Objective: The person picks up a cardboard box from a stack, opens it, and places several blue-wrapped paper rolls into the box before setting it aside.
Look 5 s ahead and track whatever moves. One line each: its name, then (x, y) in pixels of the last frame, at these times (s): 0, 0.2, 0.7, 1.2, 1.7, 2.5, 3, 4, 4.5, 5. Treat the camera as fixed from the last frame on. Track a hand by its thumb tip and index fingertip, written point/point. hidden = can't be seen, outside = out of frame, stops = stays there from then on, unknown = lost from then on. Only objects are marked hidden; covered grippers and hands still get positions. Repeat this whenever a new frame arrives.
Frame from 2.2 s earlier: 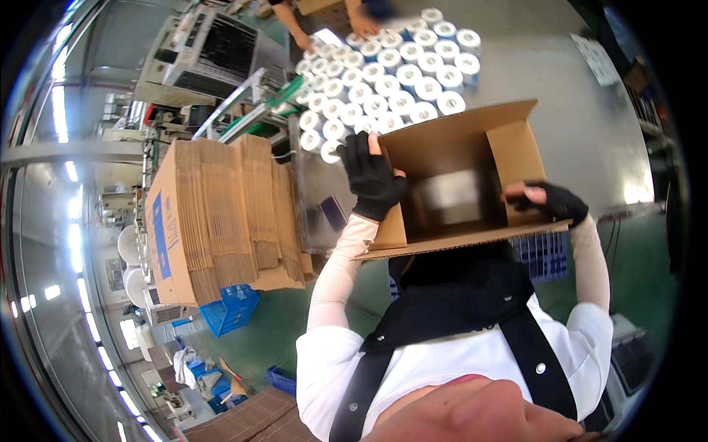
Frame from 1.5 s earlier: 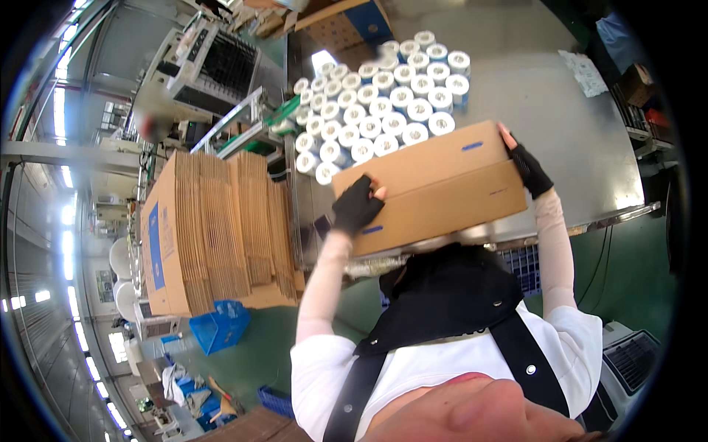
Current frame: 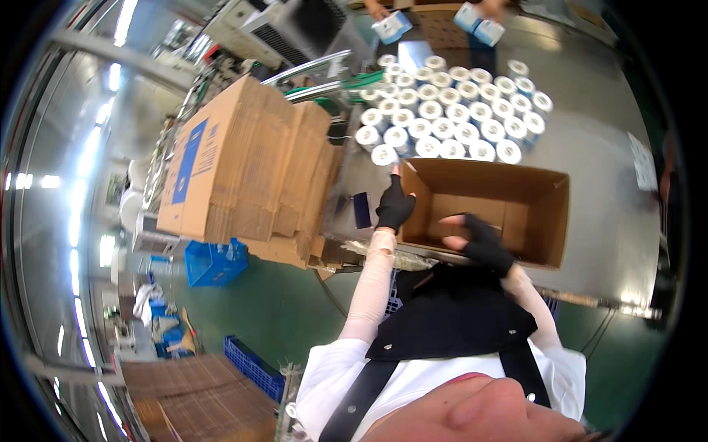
brown cardboard box with blue print: (485, 212) (475, 211) (483, 215) (482, 225) stops
pair of blue-wrapped paper rolls: hidden hidden hidden hidden hidden (449, 166) (463, 174) (473, 235) (446, 201) (446, 201)
pair of blue-wrapped paper rolls: hidden hidden hidden hidden hidden (494, 156) (496, 161) (515, 244) (473, 208) (473, 208)
pair of blue-wrapped paper rolls: hidden hidden hidden hidden hidden hidden (417, 180) (417, 180) (415, 182) (416, 196)
left hand: (413, 189)/(397, 168) (400, 183)/(394, 170) (416, 222)/(410, 216) (449, 212)/(445, 184) (465, 181)/(450, 178) (439, 161)/(440, 157) (470, 180)/(467, 168) (481, 234)/(485, 228) (407, 173)/(409, 169) (418, 184)/(421, 181)
right hand: (455, 241)/(454, 223) (556, 215)/(567, 194) (560, 222)/(556, 223) (575, 216)/(581, 213) (534, 174)/(544, 178) (482, 164)/(488, 159) (487, 162)/(496, 155) (514, 256)/(507, 241) (468, 127)/(462, 132) (499, 136)/(507, 128)

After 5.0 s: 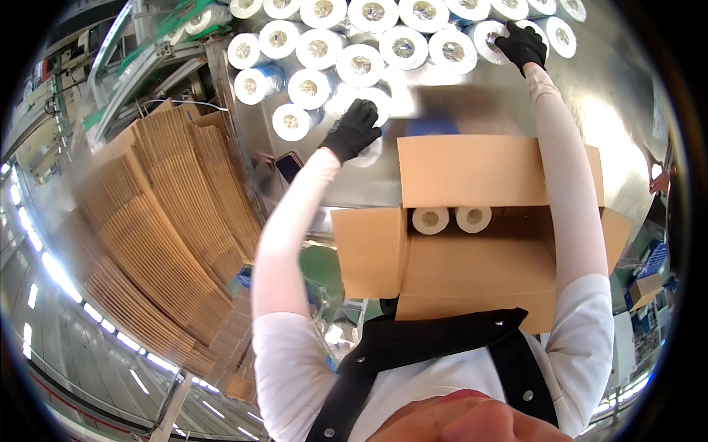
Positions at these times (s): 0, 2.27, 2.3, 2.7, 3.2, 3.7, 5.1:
pair of blue-wrapped paper rolls: (366, 127) (501, 223) (501, 223) hidden hidden hidden hidden
pair of blue-wrapped paper rolls: (509, 42) (532, 235) (532, 235) hidden hidden hidden hidden
pair of blue-wrapped paper rolls: hidden (394, 48) (388, 49) (456, 276) (410, 238) (415, 226) (415, 226)
pair of blue-wrapped paper rolls: hidden (524, 67) (543, 67) (547, 266) (453, 238) (459, 227) (459, 227)
pair of blue-wrapped paper rolls: hidden hidden hidden (289, 146) (289, 146) (301, 108) (489, 215)
pair of blue-wrapped paper rolls: hidden hidden hidden (338, 91) (338, 91) (356, 50) (537, 245)
left hand: (370, 137)/(373, 129) (385, 74)/(373, 46) (378, 85)/(364, 55) (442, 299)/(457, 290) (429, 260)/(432, 243) (319, 121)/(325, 104) (494, 239)/(501, 218)
right hand: (499, 39)/(511, 24) (555, 80)/(550, 51) (578, 96)/(570, 63) (562, 286)/(577, 263) (441, 244)/(433, 229) (382, 68)/(365, 49) (533, 253)/(532, 240)

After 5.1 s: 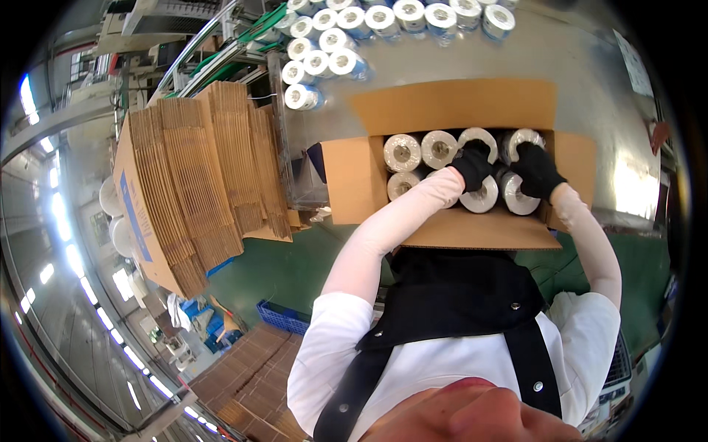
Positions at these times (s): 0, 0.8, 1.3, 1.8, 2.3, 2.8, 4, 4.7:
pair of blue-wrapped paper rolls: (332, 63) (330, 68) (344, 91) (302, 90) (397, 157) stops
pair of blue-wrapped paper rolls: hidden (488, 24) (489, 43) (493, 31) (448, 162) (441, 160) stops
pair of blue-wrapped paper rolls: hidden hidden (302, 85) (302, 85) (302, 85) (300, 83) (317, 57) (482, 162)
pair of blue-wrapped paper rolls: hidden hidden hidden hidden hidden (436, 39) outside (542, 168)
left hand: (486, 186)/(489, 168) (340, 77)/(331, 69) (346, 96)/(339, 87) (277, 112)/(269, 98) (404, 168)/(414, 153) (305, 109)/(305, 102) (305, 81)/(288, 65) (480, 169)/(493, 155)
right hand: (524, 185)/(517, 171) (476, 18)/(495, 13) (490, 45)/(485, 31) (526, 15)/outside (453, 178)/(434, 163) (436, 47)/(432, 41) outside (547, 197)/(548, 176)

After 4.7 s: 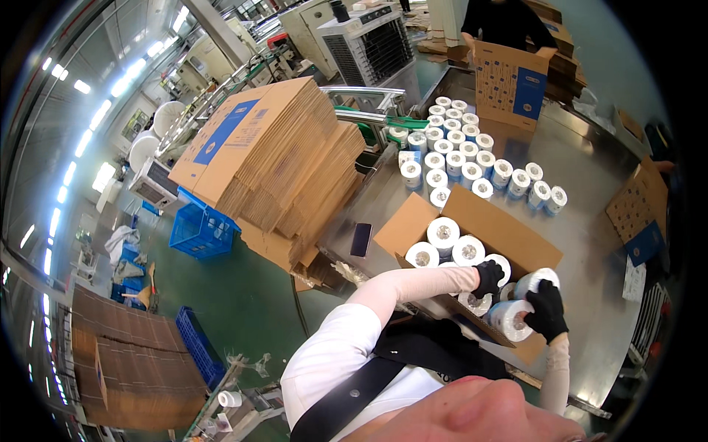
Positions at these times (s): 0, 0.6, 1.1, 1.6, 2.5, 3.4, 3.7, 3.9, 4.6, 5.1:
brown cardboard box with blue print: (470, 265) (476, 268) (477, 257) (475, 258) (475, 259) (470, 282) (474, 280) (498, 294) (599, 338) (609, 336)
pair of blue-wrapped paper rolls: (524, 304) (509, 302) hidden hidden hidden hidden hidden hidden hidden hidden
left hand: (477, 296)/(491, 292) (450, 236)/(454, 222) (427, 256)/(409, 234) (413, 245)/(409, 227) (412, 248)/(410, 225) (437, 263)/(430, 236) (433, 254)/(431, 247) (447, 280)/(453, 270) (265, 189)/(237, 182) (239, 182)/(223, 182)
right hand: (522, 318)/(528, 302) (548, 312)/(560, 302) (511, 283)/(522, 265) (508, 271)/(517, 253) (524, 267)/(540, 254) (540, 281)/(537, 279) (515, 293)/(527, 281) (495, 287)/(508, 279) (601, 324)/(619, 308) (511, 314)/(517, 301)

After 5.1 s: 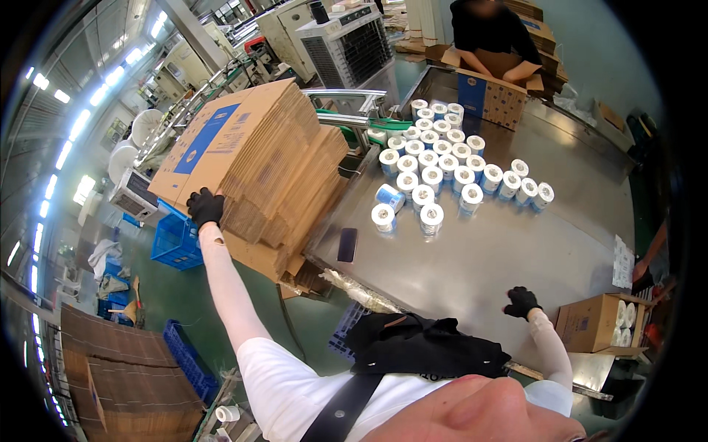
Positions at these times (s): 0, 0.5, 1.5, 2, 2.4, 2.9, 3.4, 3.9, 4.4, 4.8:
brown cardboard box with blue print: (212, 138) (258, 147) (455, 291) (448, 280) (454, 279) (446, 278) (442, 278) (455, 284) (486, 282) (492, 255)
left hand: (221, 192)/(205, 193) (339, 190)/(338, 181) outside outside outside (421, 423)/(376, 429) (335, 222)/(321, 218) (345, 237)/(331, 225) (400, 250)/(382, 227) (435, 208)/(415, 183)
right hand: (505, 311)/(509, 297) (423, 281)/(433, 248) (556, 320)/(553, 321) (543, 308)/(543, 308) (566, 308)/(559, 302) (560, 294)/(557, 304) (560, 293)/(555, 303) (555, 301)/(573, 291) (586, 306)/(604, 301) (578, 296)/(583, 284)

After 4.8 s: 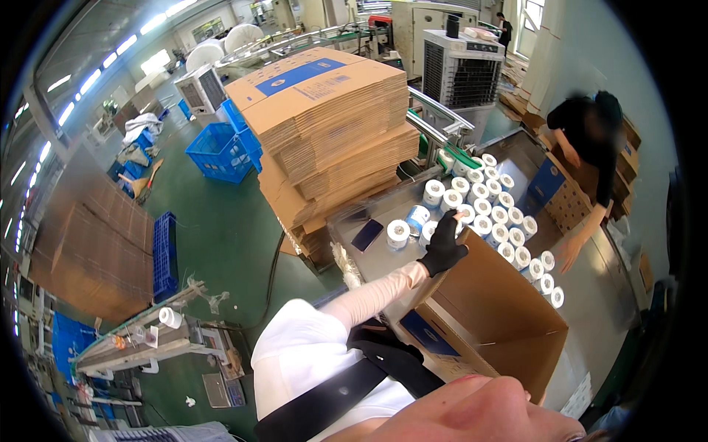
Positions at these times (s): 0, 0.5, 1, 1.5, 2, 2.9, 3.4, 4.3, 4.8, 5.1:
brown cardboard box with blue print: (487, 315) (477, 321) (457, 309) (462, 312) (425, 279) (493, 353) (479, 318) (447, 317) (450, 330) (451, 336)
left hand: (465, 246)/(461, 215) (473, 275)/(490, 243) (455, 285)/(445, 276) (459, 283)/(454, 272) (393, 196)/(392, 193) (446, 287)/(453, 295) (455, 257)/(455, 244) (392, 262)/(388, 263) (460, 250)/(463, 241) (435, 299)/(447, 278)
right hand: (535, 394)/(544, 387) (513, 396)/(502, 383) (479, 401)/(497, 379) (536, 342)/(527, 333) (428, 378)/(436, 374) (529, 419)/(543, 409) (438, 320)/(447, 302) (481, 370)/(479, 372) (496, 395)/(484, 396) (527, 371)/(543, 371)

